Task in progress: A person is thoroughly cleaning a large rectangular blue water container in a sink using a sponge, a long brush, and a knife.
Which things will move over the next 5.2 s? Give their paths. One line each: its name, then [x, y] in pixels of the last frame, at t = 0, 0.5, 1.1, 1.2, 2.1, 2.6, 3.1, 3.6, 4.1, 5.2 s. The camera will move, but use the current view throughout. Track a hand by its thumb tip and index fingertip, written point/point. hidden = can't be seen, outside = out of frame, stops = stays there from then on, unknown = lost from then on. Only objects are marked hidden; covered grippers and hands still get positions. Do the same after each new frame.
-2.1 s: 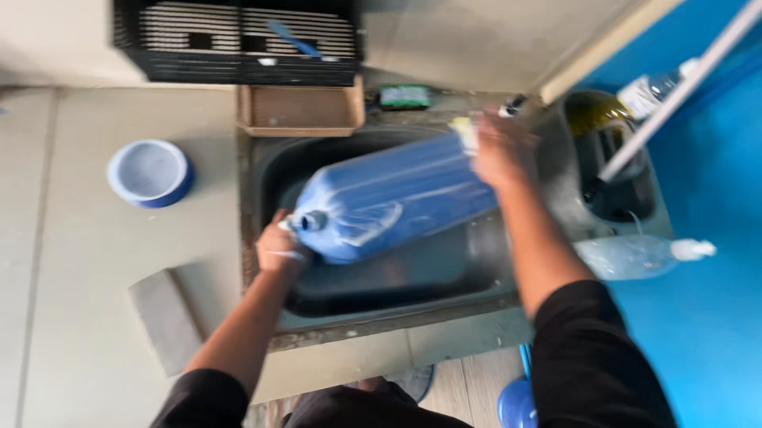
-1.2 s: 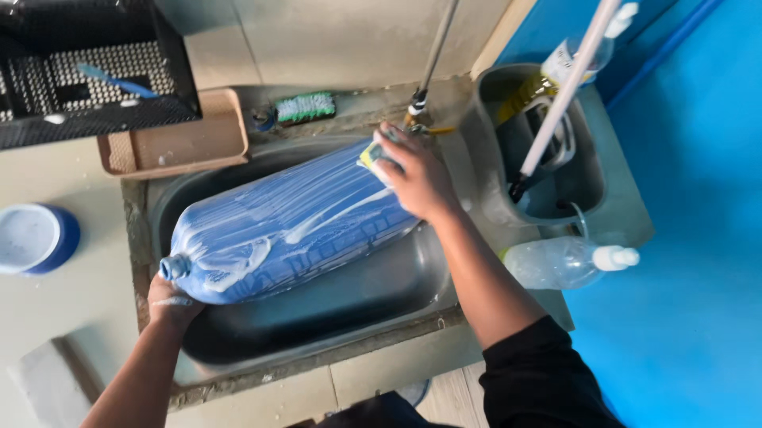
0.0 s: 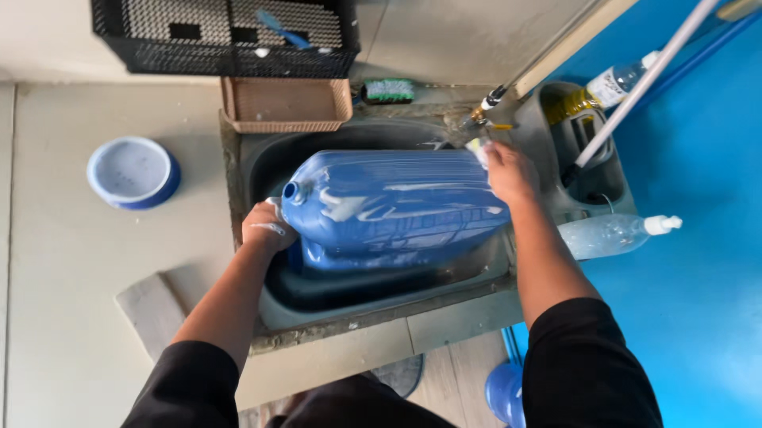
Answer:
large blue water container: [399, 208] [389, 213] [387, 212] [388, 214] [370, 205] [380, 223] [385, 221] [373, 227] [375, 232] [371, 218]
yellow-green sponge: [480, 151] [456, 148] [266, 205] [280, 199] [386, 144] [364, 193] [341, 156] [442, 160] [452, 153] [421, 204]
left hand: [293, 228]/[288, 230] [302, 220]/[293, 224] [295, 233]/[288, 212] [301, 228]/[286, 209] [296, 221]/[291, 220] [296, 232]/[277, 224] [301, 226]/[286, 221] [293, 227]/[279, 224] [285, 231]/[272, 226] [289, 225]/[271, 217]
right hand: [487, 150]/[484, 155] [457, 149]/[456, 143] [272, 228]/[263, 217] [291, 213]/[275, 196] [385, 151]/[401, 154] [367, 205]/[368, 183] [350, 160]/[348, 143] [441, 146]/[445, 171] [438, 155]/[457, 168] [384, 227]/[416, 201]

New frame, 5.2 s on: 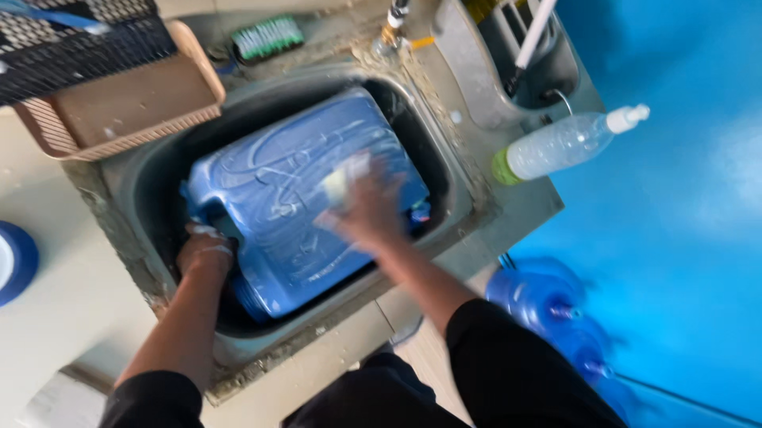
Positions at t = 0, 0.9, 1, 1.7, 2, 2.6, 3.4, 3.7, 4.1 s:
large blue water container: [307, 200] [306, 212] [306, 214] [307, 219] [303, 214] [315, 205] [329, 205] [322, 199] [324, 197]
yellow-green sponge: [348, 181] [365, 185] [385, 149] [336, 96] [373, 174] [376, 180] [239, 228] [277, 266] hidden
left hand: [213, 243]/[190, 240] [213, 249]/[189, 245] [214, 249]/[190, 247] [204, 257]/[180, 252] [207, 256]/[183, 253] [244, 310]/[248, 275] [258, 298]/[268, 317] [266, 300]/[272, 317] [257, 307]/[265, 313]
right hand: [312, 224]/[342, 178] [349, 221]/[364, 169] [368, 167]/[398, 144] [310, 114]/[348, 94] [369, 217]/[378, 171] [362, 212]/[380, 167] [241, 254]/[226, 236] [291, 287]/[280, 278] [229, 239]/[225, 243]

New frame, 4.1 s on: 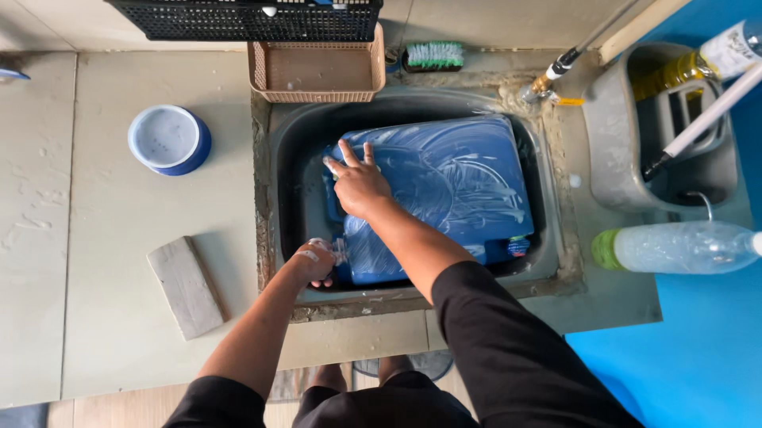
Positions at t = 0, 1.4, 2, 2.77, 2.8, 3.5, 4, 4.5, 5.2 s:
large blue water container: [429, 199] [426, 175] [422, 168] [412, 154] [411, 150] [400, 160] [410, 185] [406, 184] [392, 185]
yellow-green sponge: hidden [430, 112] [401, 156] [350, 213] [345, 217] [518, 147] [530, 238] [484, 157] [538, 221]
left hand: [334, 263]/[337, 273] [349, 238]/[346, 252] [329, 217]/[326, 225] [307, 182]/[307, 199] [305, 180]/[304, 197] [303, 142]/[287, 155] [461, 157]/[457, 145] [459, 144]/[448, 141] [453, 158]/[445, 154]
right hand: [343, 197]/[337, 199] [396, 154]/[433, 114] [390, 215]/[401, 170] [357, 230]/[370, 189] [329, 256]/[336, 210] [511, 177]/[523, 166] [538, 234]/[543, 230] [493, 169]/[490, 173] [531, 220]/[525, 206]

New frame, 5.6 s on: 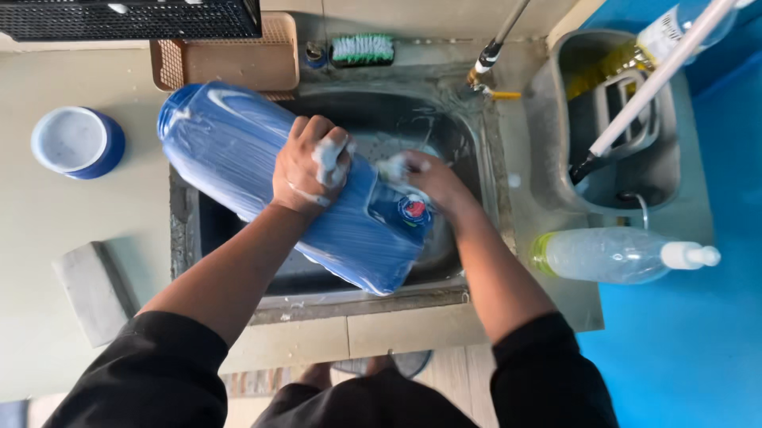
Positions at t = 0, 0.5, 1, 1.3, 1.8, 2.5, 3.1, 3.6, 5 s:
large blue water container: [298, 188] [305, 184] [276, 184] [270, 179] [300, 178] [301, 148] [306, 146] [299, 152] [299, 152]
yellow-green sponge: [398, 170] [415, 187] [365, 203] [364, 207] [429, 223] [428, 193] [418, 216] [330, 105] outside
left hand: [355, 154]/[346, 151] [360, 150]/[351, 149] [349, 147]/[339, 144] [345, 147]/[340, 143] [348, 136]/[341, 126] [352, 115]/[345, 110] [357, 115]/[354, 101] [237, 118]/[249, 121] outside
right hand: [392, 188]/[387, 172] [406, 191]/[406, 186] [372, 202]/[376, 210] [362, 221]/[366, 225] [441, 223]/[454, 217] [440, 171]/[422, 172] [431, 198]/[422, 203] [324, 125]/[318, 118] [476, 300]/[473, 290]

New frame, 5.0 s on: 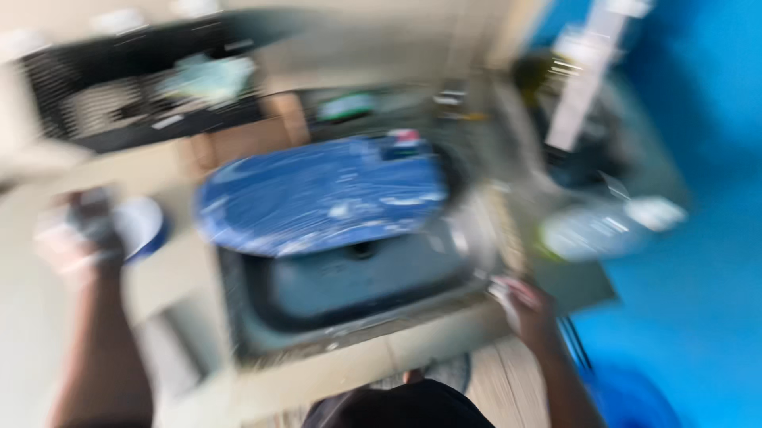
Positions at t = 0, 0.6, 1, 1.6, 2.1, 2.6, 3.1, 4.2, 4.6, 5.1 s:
large blue water container: [324, 194] [324, 194] [324, 194] [327, 196] [323, 226] [319, 225] [319, 226] [316, 224] [314, 222] [309, 225]
small knife: hidden hidden hidden outside [492, 229] [472, 224] [473, 226] [468, 221] [458, 212] [432, 198]
right hand: [507, 299]/[503, 290] [631, 334]/[633, 325] [629, 227]/[632, 217] [760, 306]/[752, 304] [513, 243]/[504, 232] [493, 235]/[487, 229] [494, 232]/[485, 226] [491, 229]/[483, 223] [477, 209]/[469, 216] [415, 197]/[421, 206]

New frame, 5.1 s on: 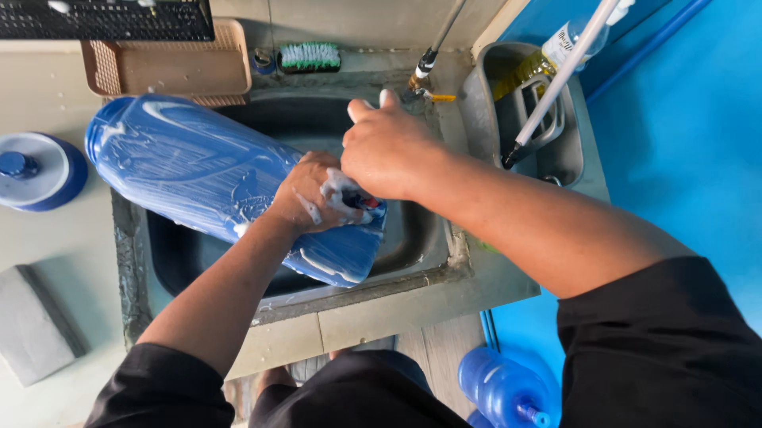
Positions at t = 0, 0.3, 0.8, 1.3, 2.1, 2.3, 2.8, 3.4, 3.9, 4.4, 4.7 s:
large blue water container: [236, 188] [237, 186] [251, 188] [253, 186] [249, 186] [250, 185] [251, 189] [257, 186] [253, 186] stops
small knife: [386, 171] [369, 158] [377, 149] [379, 138] [409, 182] [395, 208] [392, 219] [418, 211] [414, 208] hidden hidden
left hand: [377, 214]/[357, 192] [377, 202]/[362, 191] [377, 208]/[364, 199] [376, 216]/[359, 201] [371, 222]/[372, 203] [370, 220]/[368, 197] [386, 212]/[368, 189] [380, 219]/[368, 189] [379, 218]/[370, 187] [376, 217]/[363, 196] [373, 215]/[358, 197]
right hand: [366, 167]/[372, 179] [364, 159]/[345, 146] [361, 115]/[362, 103] [369, 127]/[364, 118] [402, 195]/[403, 180] [380, 221]/[395, 217] [394, 230]/[387, 224] [439, 182]/[438, 213] [428, 186]/[429, 218] [400, 175]/[406, 213] [343, 141]/[338, 149]

